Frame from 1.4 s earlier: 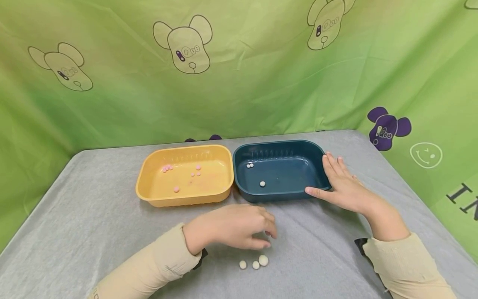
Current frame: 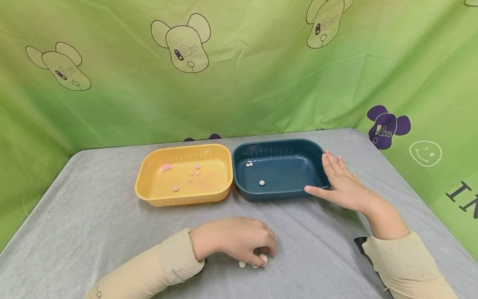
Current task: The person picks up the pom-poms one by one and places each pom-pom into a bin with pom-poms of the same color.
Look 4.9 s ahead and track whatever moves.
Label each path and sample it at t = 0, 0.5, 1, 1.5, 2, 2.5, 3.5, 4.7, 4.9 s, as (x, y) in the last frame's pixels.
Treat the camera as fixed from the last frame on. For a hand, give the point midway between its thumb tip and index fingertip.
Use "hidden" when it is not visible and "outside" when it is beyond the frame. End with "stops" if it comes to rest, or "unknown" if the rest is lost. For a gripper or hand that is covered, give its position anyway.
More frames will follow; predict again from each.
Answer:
large white pom-pom: (263, 260) (262, 260) (265, 259) (265, 258) (262, 257) (261, 250) (259, 239) (255, 211) (255, 209)
left hand: (280, 262) (276, 263) (278, 263) (279, 263) (276, 262) (275, 254) (274, 243) (270, 213) (269, 210)

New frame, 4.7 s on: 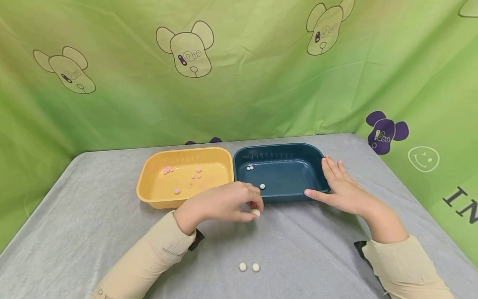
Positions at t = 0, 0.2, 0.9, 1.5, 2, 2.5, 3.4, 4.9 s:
large white pom-pom: (255, 213) (255, 211) (253, 203) (253, 194) (251, 188) (250, 182) (248, 175) (248, 190)
left hand: (270, 215) (269, 213) (268, 204) (268, 196) (266, 190) (266, 183) (264, 176) (258, 179)

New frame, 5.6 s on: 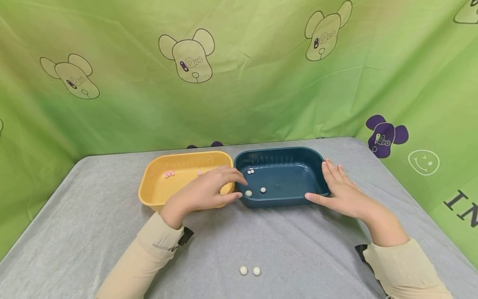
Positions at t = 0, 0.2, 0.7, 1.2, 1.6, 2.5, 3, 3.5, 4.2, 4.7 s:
left hand: (256, 191) (257, 195) (261, 208) (263, 220) (267, 231) (273, 264) (273, 273) (274, 276) (269, 274) (268, 272)

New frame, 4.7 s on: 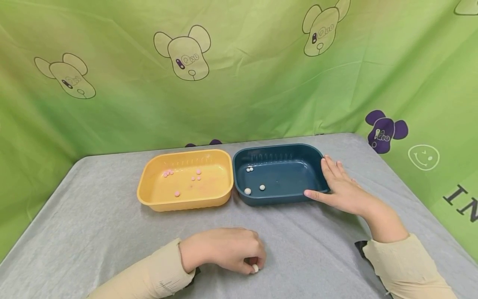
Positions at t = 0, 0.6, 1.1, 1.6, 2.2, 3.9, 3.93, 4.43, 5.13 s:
medium white pom-pom: (255, 268) (254, 263) (250, 257) (250, 247) (251, 237) (248, 201) (248, 201) (249, 195) (247, 185)
left hand: (267, 269) (266, 265) (263, 260) (263, 249) (264, 239) (262, 202) (262, 202) (263, 196) (261, 187)

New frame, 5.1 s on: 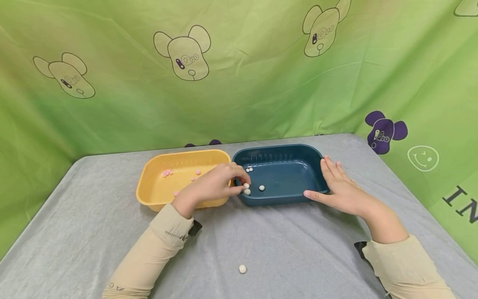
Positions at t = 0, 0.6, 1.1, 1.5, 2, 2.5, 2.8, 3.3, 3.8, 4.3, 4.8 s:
medium white pom-pom: (246, 186) (244, 179) (243, 175) (248, 186) stops
left hand: (260, 187) (258, 180) (258, 175) (257, 172) (255, 174) (255, 178) (255, 184) (253, 197) (253, 208) (254, 217) (255, 234)

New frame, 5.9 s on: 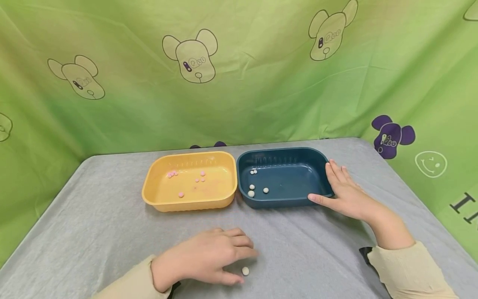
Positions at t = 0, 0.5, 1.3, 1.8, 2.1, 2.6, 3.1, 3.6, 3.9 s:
medium white pom-pom: (246, 271) (246, 271) (240, 274) (238, 275) (238, 276) (237, 269) (237, 258) (237, 251) (237, 245)
left hand: (266, 268) (262, 278) (253, 277) (251, 277) (251, 277) (251, 271) (252, 261) (251, 252) (252, 246)

